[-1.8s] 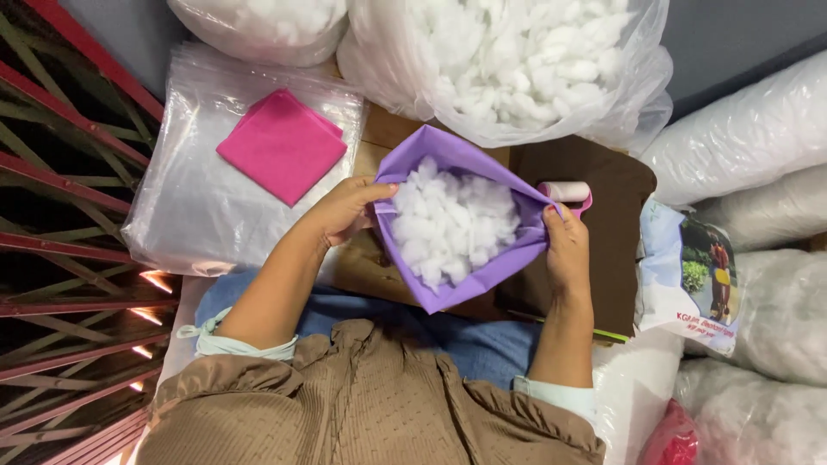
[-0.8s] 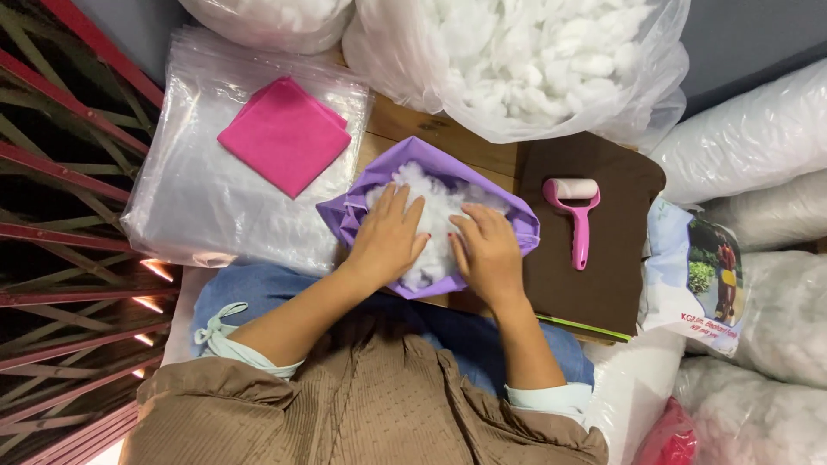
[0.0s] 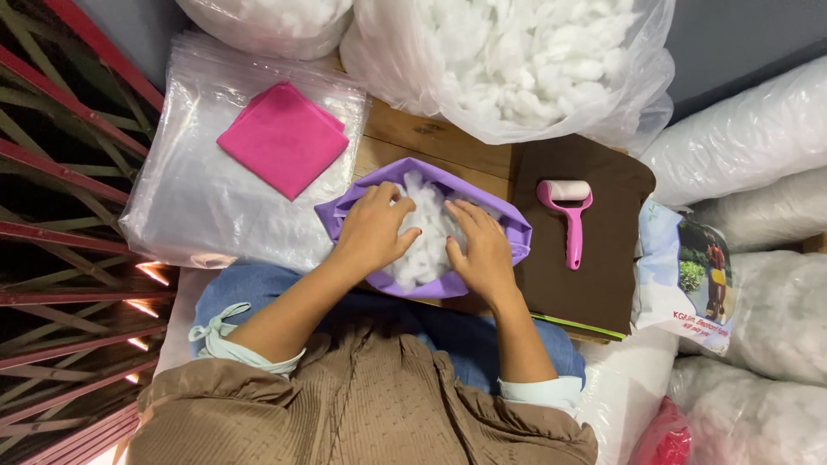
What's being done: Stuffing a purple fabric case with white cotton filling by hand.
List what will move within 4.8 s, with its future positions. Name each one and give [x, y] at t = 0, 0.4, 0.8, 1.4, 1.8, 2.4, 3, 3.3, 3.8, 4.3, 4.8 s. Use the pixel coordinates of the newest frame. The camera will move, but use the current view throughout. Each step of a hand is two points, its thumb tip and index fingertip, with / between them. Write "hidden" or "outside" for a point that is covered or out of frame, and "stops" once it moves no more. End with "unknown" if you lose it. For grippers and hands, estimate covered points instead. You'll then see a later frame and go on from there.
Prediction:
purple fabric case with stuffing: [426, 229] [426, 229] [426, 229] [426, 229] [426, 229] [432, 228] [462, 215] [458, 216] [451, 221] stops
left hand: [416, 232]/[412, 210] [425, 253]/[425, 200] [429, 218]/[436, 193] [430, 233]/[442, 203] [413, 255]/[429, 223] [370, 182]/[350, 172] [388, 176]/[385, 185] [387, 173]/[378, 193] [379, 180]/[367, 197] [380, 164]/[382, 158] [395, 253]/[390, 240]
right hand: [449, 241]/[445, 204] [433, 246]/[442, 207] [436, 278]/[428, 256] [480, 209]/[485, 183] [439, 272]/[436, 223] [528, 211]/[535, 200] [550, 210]/[545, 203] [545, 199]/[532, 195] [541, 206]/[529, 203] [544, 188]/[544, 188] [501, 272]/[504, 263]

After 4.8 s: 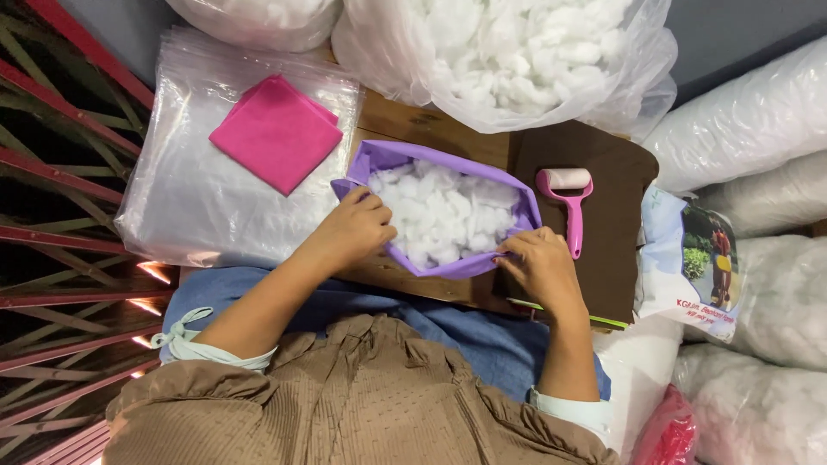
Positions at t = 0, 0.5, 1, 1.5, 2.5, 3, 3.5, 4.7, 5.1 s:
purple fabric case with stuffing: [442, 209] [451, 200] [450, 209] [449, 207] [441, 192] [440, 208] stops
left hand: [391, 246]/[385, 233] [395, 201]/[385, 199] [370, 165]/[396, 143] [371, 166]/[386, 153] [419, 173]/[420, 136] [438, 224]/[436, 205] [435, 209]/[444, 168] [370, 172]/[358, 141] [456, 151]/[459, 122]
right hand: [498, 263]/[501, 254] [531, 226]/[534, 225] [541, 196]/[531, 173] [531, 189]/[533, 162] [514, 185]/[520, 161] [452, 231]/[448, 207] [447, 218]/[461, 174] [547, 194]/[557, 178] [515, 135]/[532, 108]

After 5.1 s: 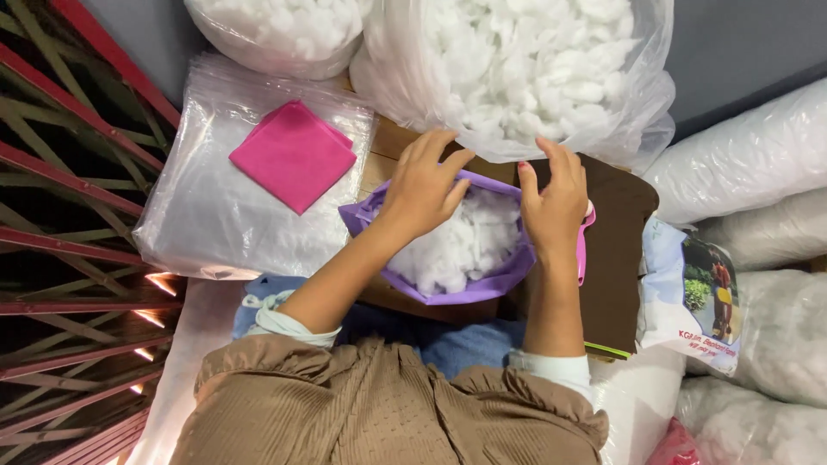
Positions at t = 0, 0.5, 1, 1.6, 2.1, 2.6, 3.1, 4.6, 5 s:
handful of white cotton filling: hidden [502, 62] [535, 45] [496, 93] [576, 78] [468, 214] [459, 232] hidden hidden
strand of white cotton filling: hidden hidden hidden hidden hidden [465, 149] [465, 149] [465, 149] [490, 164]
left hand: [465, 179]/[469, 153] [474, 59]/[481, 64] [538, 18]/[545, 10] [469, 118]/[486, 61] [510, 55]/[526, 42] [462, 208]/[474, 193] [450, 230]/[454, 221] [454, 159]/[457, 134] [459, 183]/[463, 168]
right hand: [522, 167]/[539, 143] [521, 62]/[511, 57] [519, 72]/[542, 15] [503, 122]/[517, 59] [561, 73]/[572, 61] [472, 214]/[483, 194] [466, 229]/[466, 220] [462, 174]/[477, 124] [491, 207]/[496, 200]

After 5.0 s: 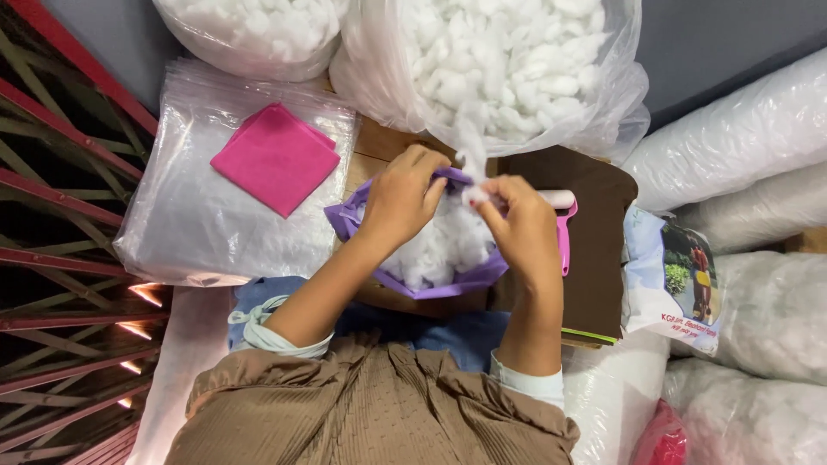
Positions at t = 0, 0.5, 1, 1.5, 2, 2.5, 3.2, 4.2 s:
left hand: [443, 181]/[446, 166] [435, 240]/[440, 225] [422, 213]/[425, 204] [432, 219]/[441, 202] [443, 146]/[446, 130] [438, 87]/[443, 85] [423, 208]/[426, 195] [439, 228]/[442, 211]
right hand: [474, 204]/[479, 196] [454, 272]/[446, 252] [468, 211]/[468, 194] [450, 230]/[452, 203] [462, 179]/[471, 148] [492, 83]/[486, 65] [490, 227]/[491, 221] [459, 241]/[461, 223]

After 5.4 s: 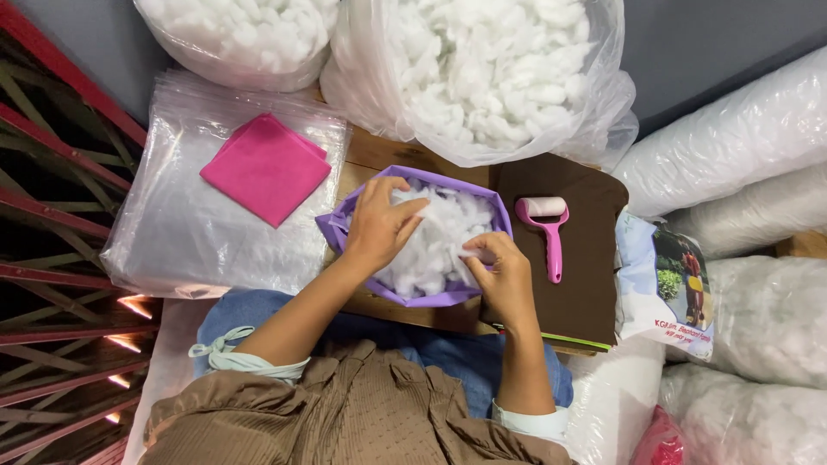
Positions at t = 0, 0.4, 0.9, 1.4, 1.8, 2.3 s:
left hand: [420, 214]/[423, 203] [416, 232]/[412, 203] [435, 255]/[433, 211] [425, 264]/[423, 231] [458, 126]/[458, 90] [448, 42]/[455, 43]
right hand: [464, 259]/[465, 250] [447, 245]/[444, 237] [439, 225]/[441, 205] [441, 249]/[440, 232] [486, 138]/[492, 111] [509, 46]/[500, 19]

